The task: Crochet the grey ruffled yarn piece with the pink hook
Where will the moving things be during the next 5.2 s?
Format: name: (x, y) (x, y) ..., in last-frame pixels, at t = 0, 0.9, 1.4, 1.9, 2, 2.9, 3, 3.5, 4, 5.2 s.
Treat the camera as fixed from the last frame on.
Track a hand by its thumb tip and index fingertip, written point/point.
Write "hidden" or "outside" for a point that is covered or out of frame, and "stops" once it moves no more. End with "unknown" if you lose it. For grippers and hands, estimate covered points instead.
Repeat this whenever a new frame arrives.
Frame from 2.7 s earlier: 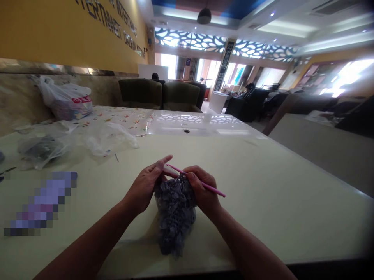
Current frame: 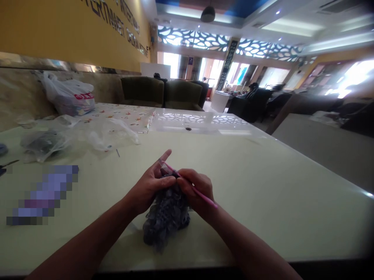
pink crochet hook: (191, 185) (199, 182) (198, 181) (197, 180) (196, 180) (200, 184) (200, 185) (182, 189) (197, 183) (185, 189)
grey ruffled yarn piece: (167, 212) (148, 203) (168, 207) (175, 209) (170, 208) (153, 209) (153, 208) (166, 213) (155, 204) (160, 215)
left hand: (175, 175)/(170, 151) (160, 172)/(170, 154) (169, 167)/(182, 169) (170, 183)/(171, 152) (167, 183)/(171, 152) (162, 178)/(171, 155) (163, 177)/(170, 161) (172, 178)/(171, 156) (161, 174)/(167, 155) (174, 180)/(167, 151)
right hand: (180, 177)/(178, 179) (186, 174)/(186, 185) (186, 172)/(181, 172) (186, 173)/(180, 173) (186, 172)/(180, 173) (186, 178)/(174, 181) (185, 179)/(174, 183) (176, 178)/(177, 186) (183, 177)/(178, 184) (176, 178)/(178, 187)

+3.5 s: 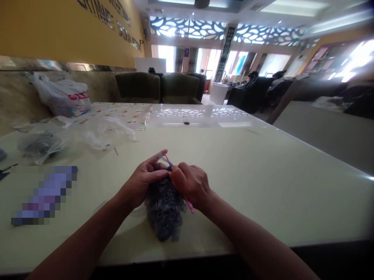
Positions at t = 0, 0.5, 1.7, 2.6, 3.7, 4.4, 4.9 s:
pink crochet hook: (179, 183) (194, 175) (183, 182) (194, 173) (199, 178) (186, 189) (191, 173)
grey ruffled yarn piece: (164, 207) (153, 199) (159, 209) (141, 205) (154, 201) (161, 219) (163, 205)
left hand: (169, 172)/(168, 151) (157, 169)/(164, 149) (171, 174)/(163, 146) (159, 174)/(166, 149) (160, 176)/(170, 155) (164, 178)/(174, 157) (165, 176)/(173, 157)
right hand: (173, 172)/(175, 180) (179, 170)/(175, 177) (173, 172)/(176, 181) (182, 170)/(184, 182) (184, 172)/(174, 178) (172, 182)/(173, 183) (179, 168)/(181, 177)

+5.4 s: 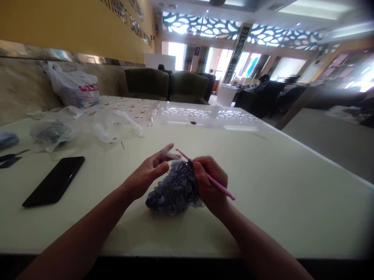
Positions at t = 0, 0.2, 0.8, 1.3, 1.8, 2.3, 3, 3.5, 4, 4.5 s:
pink crochet hook: (206, 174) (192, 182) (189, 192) (197, 181) (201, 179) (206, 176) (203, 185) (193, 189) (203, 174) (203, 173)
grey ruffled yarn piece: (176, 189) (168, 207) (155, 210) (155, 204) (175, 210) (160, 202) (161, 195) (158, 193) (163, 196) (163, 198)
left hand: (174, 164)/(177, 148) (178, 173)/(172, 144) (168, 173)/(179, 151) (173, 177)/(181, 156) (172, 173)/(180, 165) (163, 174)/(177, 159) (166, 170)/(177, 154) (164, 167)/(174, 153) (169, 165)/(172, 152) (171, 170)/(175, 152)
right hand: (193, 164)/(191, 169) (180, 176)/(178, 176) (178, 182)/(178, 185) (183, 172)/(184, 180) (188, 170)/(182, 170) (191, 170)/(181, 176) (185, 176)/(182, 182) (180, 177)/(182, 185) (188, 168)/(179, 170) (189, 168)/(180, 170)

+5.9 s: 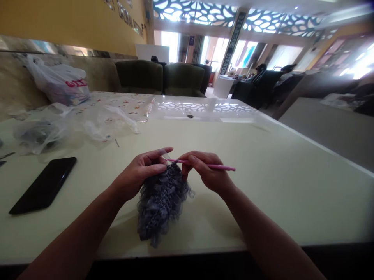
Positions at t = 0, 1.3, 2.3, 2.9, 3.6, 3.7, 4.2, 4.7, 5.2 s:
pink crochet hook: (202, 165) (178, 148) (203, 172) (207, 175) (201, 184) (199, 186) (192, 187) (193, 182) (199, 167)
grey ruffled yarn piece: (162, 201) (161, 192) (164, 208) (164, 202) (163, 200) (163, 200) (165, 198) stops
left hand: (168, 166)/(172, 149) (159, 153)/(158, 139) (168, 177)/(176, 156) (168, 171)/(173, 151) (168, 169)/(172, 150) (167, 168)/(172, 150) (164, 167)/(169, 150) (166, 165)/(171, 150) (169, 165)/(169, 148)
right hand: (187, 157)/(179, 165) (173, 169)/(175, 176) (187, 166)/(181, 176) (187, 170)/(181, 178) (179, 172)/(181, 180) (178, 171)/(181, 180) (176, 169)/(179, 177) (177, 168)/(179, 176) (183, 159)/(180, 167)

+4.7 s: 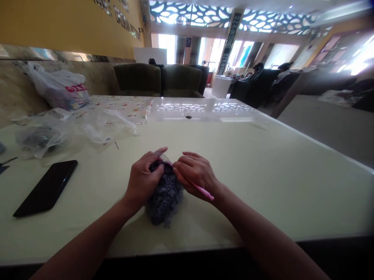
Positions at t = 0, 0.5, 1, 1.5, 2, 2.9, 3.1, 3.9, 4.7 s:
pink crochet hook: (191, 181) (197, 166) (193, 170) (200, 167) (203, 172) (181, 185) (187, 186) (196, 177) (203, 174)
grey ruffled yarn piece: (164, 194) (166, 195) (167, 212) (169, 202) (168, 200) (170, 203) (169, 207) (171, 207) (176, 199)
left hand: (165, 165)/(170, 150) (167, 165)/(168, 148) (175, 179)/(177, 155) (169, 171)/(174, 154) (169, 170)/(172, 151) (172, 167)/(174, 155) (168, 170)/(174, 155) (172, 171)/(177, 160) (182, 161)/(180, 141)
right hand: (175, 168)/(178, 176) (181, 159)/(178, 167) (178, 165)/(178, 173) (185, 163)/(181, 171) (184, 169)/(183, 177) (174, 169)/(178, 177) (172, 175)/(179, 182) (178, 166)/(179, 173) (186, 162)/(187, 169)

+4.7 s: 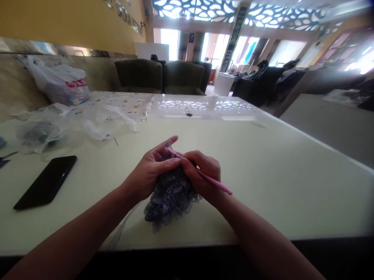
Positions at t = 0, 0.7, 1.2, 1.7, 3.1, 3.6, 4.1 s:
pink crochet hook: (199, 171) (187, 181) (194, 168) (195, 161) (205, 158) (201, 160) (198, 164)
grey ruffled yarn piece: (171, 195) (161, 205) (148, 199) (172, 205) (177, 184) (172, 201) (164, 200)
left hand: (179, 158)/(178, 138) (172, 168)/(180, 152) (163, 171)/(171, 155) (170, 152)/(173, 169) (163, 159)/(164, 152) (170, 154)/(169, 131) (166, 169)/(169, 137)
right hand: (183, 159)/(183, 166) (176, 167)/(179, 174) (176, 164)/(179, 175) (179, 159)/(182, 167) (193, 150)/(185, 156) (188, 154)/(181, 161) (184, 158)/(177, 166)

